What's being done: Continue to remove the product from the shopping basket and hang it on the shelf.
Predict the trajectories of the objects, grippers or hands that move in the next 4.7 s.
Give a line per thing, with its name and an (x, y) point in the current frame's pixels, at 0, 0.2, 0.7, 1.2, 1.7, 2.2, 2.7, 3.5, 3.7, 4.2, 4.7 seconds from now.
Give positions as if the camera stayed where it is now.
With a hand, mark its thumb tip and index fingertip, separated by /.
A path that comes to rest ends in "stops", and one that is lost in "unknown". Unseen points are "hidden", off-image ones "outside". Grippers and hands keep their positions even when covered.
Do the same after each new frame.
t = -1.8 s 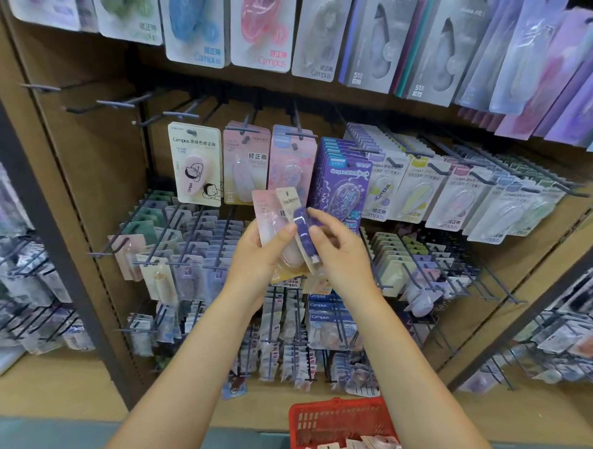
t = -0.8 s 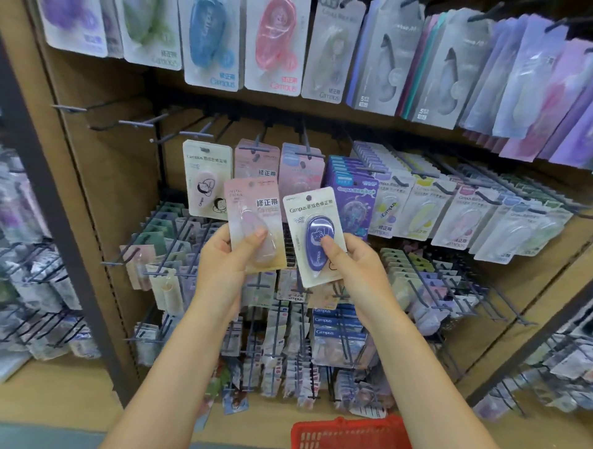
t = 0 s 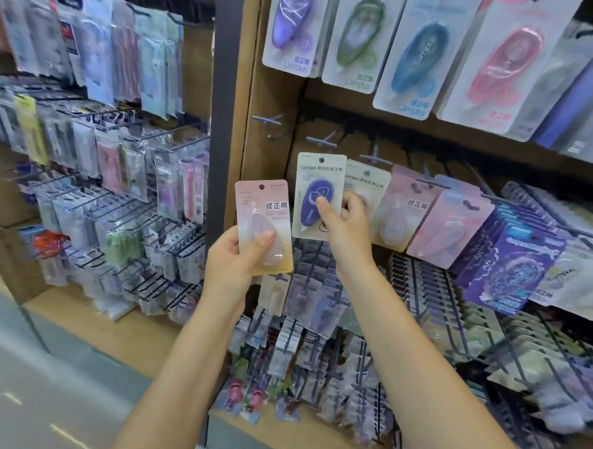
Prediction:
pink and yellow correction tape pack: (264, 227) (265, 225) (281, 222) (382, 252) (460, 250) (412, 228) (410, 229) (415, 222) stops
left hand: (271, 233)/(270, 226) (273, 231)/(270, 223) (285, 230)/(274, 222) (367, 262)/(364, 249) (442, 257)/(435, 250) (395, 235)/(387, 230) (393, 231)/(379, 218) (421, 333)/(406, 314) outside/(397, 429) outside outside
right hand: (321, 195)/(328, 193) (318, 189)/(325, 188) (322, 226)/(315, 242) (395, 252)/(389, 254) (467, 257)/(457, 260) (419, 231)/(410, 236) (418, 230)/(428, 225) (451, 349)/(446, 323) outside outside outside

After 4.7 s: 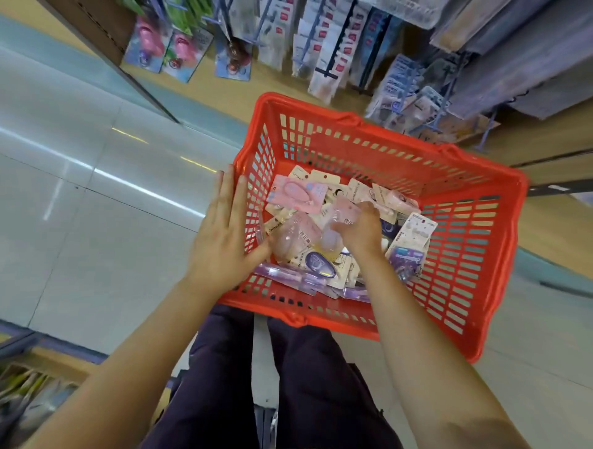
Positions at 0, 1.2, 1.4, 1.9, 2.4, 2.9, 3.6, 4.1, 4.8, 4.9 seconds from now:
pink and yellow correction tape pack: (337, 225) (321, 222) (299, 237) (301, 228) (357, 163) hidden hidden hidden hidden hidden
pink correction tape pack with blue corner: (296, 194) (303, 184) (288, 213) (300, 194) (370, 33) hidden hidden hidden hidden hidden
pink and yellow correction tape pack: (293, 237) (293, 237) (293, 237) (274, 231) (288, 153) hidden hidden hidden hidden hidden
left hand: (274, 228)/(238, 177) (264, 236)/(243, 179) (267, 243)/(233, 179) (255, 243)/(221, 187) (355, 188)/(309, 156) unknown
right hand: (331, 224)/(354, 209) (308, 204)/(317, 195) (284, 225)/(298, 223) (305, 218)/(306, 207) (362, 121)/(375, 88) unknown

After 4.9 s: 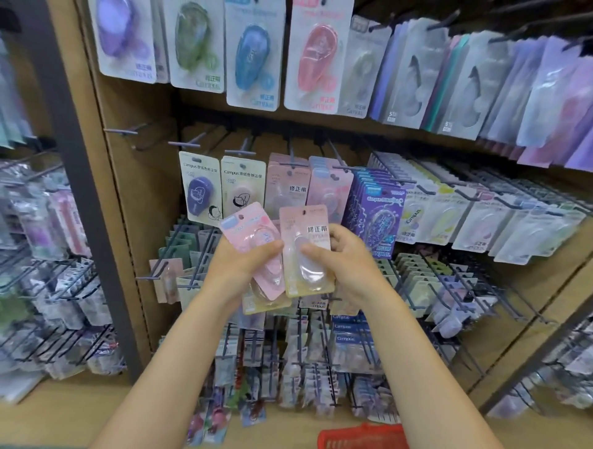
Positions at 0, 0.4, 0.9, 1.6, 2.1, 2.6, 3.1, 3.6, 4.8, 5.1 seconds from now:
pink and yellow correction tape pack: (307, 251) (292, 209) (289, 203) (289, 206) (288, 205) (289, 184) (289, 184) (289, 184) hidden hidden
pink correction tape pack with blue corner: (257, 248) (221, 241) (237, 250) (228, 242) (238, 239) (300, 242) (336, 215) (329, 197) stops
pink and yellow correction tape pack: (262, 296) (230, 289) (232, 295) (217, 280) (229, 281) (270, 230) (287, 235) (286, 236) (293, 199) (293, 199)
left hand: (285, 247)/(276, 227) (238, 237)/(231, 221) (255, 248)/(247, 222) (244, 243)/(241, 222) (254, 239)/(250, 219) (308, 228)/(292, 222) (288, 242)/(283, 223) (282, 241)/(278, 228) (292, 213)/(288, 178) (285, 202)/(285, 170)
right hand: (299, 246)/(306, 230) (290, 205)/(295, 195) (287, 197)/(292, 190) (290, 202)/(293, 200) (287, 199)/(301, 199) (306, 254)/(305, 248) (338, 227)/(336, 222) (328, 244)/(335, 257) (311, 216)/(322, 187) (311, 206)/(319, 177)

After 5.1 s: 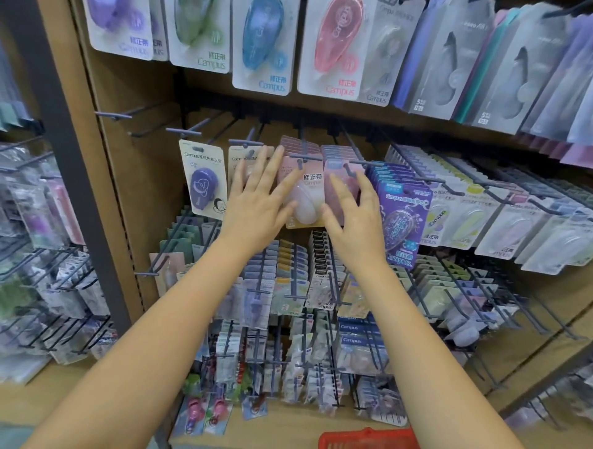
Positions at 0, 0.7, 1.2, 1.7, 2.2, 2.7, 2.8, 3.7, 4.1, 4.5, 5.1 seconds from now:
left hand: (294, 198)/(295, 163) outside outside outside outside outside outside outside outside outside outside
right hand: (323, 203)/(333, 171) outside outside outside outside outside outside outside outside outside outside

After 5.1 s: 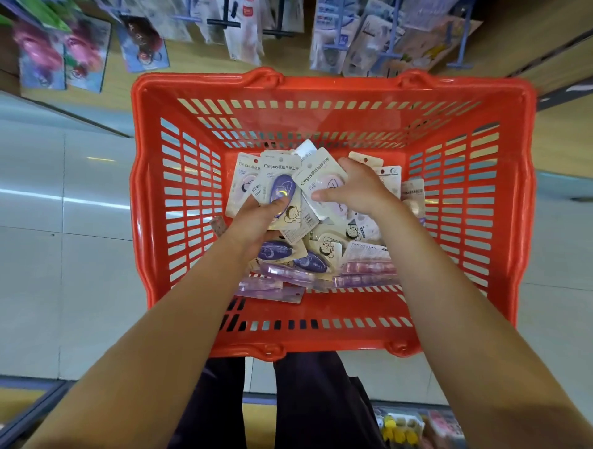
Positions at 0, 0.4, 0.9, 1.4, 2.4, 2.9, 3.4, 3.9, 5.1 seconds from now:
blue correction tape pack with yellow sticker: (302, 225) (296, 240) (135, 322) hidden hidden hidden hidden hidden hidden
blue correction tape on cream card: (281, 190) (269, 202) hidden hidden hidden hidden hidden hidden hidden
pale pink correction tape on cream card: (326, 187) (329, 202) hidden hidden hidden hidden hidden hidden hidden
left hand: (290, 198)/(286, 194) (289, 185)/(278, 176) unknown

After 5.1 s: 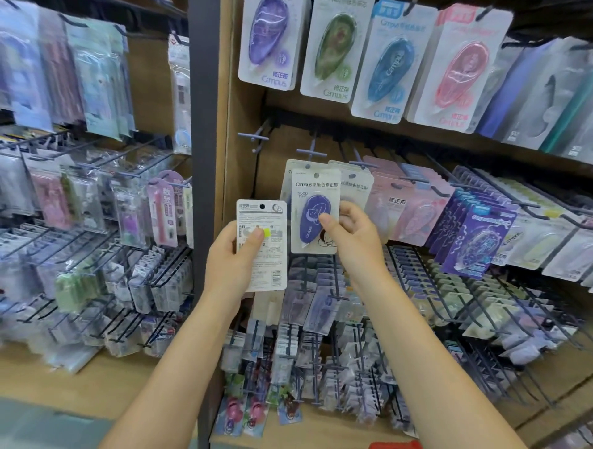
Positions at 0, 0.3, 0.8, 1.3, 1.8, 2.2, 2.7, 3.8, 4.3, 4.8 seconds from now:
blue correction tape pack with yellow sticker: (261, 245) (256, 238) (293, 238) (308, 222) (298, 220) (302, 202) (302, 194) hidden hidden hidden
blue correction tape on cream card: (315, 211) (304, 200) (306, 177) (306, 177) (306, 177) hidden hidden hidden hidden hidden
left hand: (259, 228)/(263, 221) (252, 222)/(255, 213) (289, 232)/(290, 215) (318, 237)/(311, 217) (289, 228)/(293, 217) (289, 204)/(290, 189) (307, 207)/(304, 171) (380, 442)/(365, 423) outside outside
right hand: (322, 215)/(323, 208) (311, 197)/(315, 197) (299, 247)/(294, 235) (331, 228)/(315, 222) (312, 221)/(322, 210) (310, 208)/(325, 181) (340, 209)/(348, 184) (411, 443)/(414, 428) outside outside

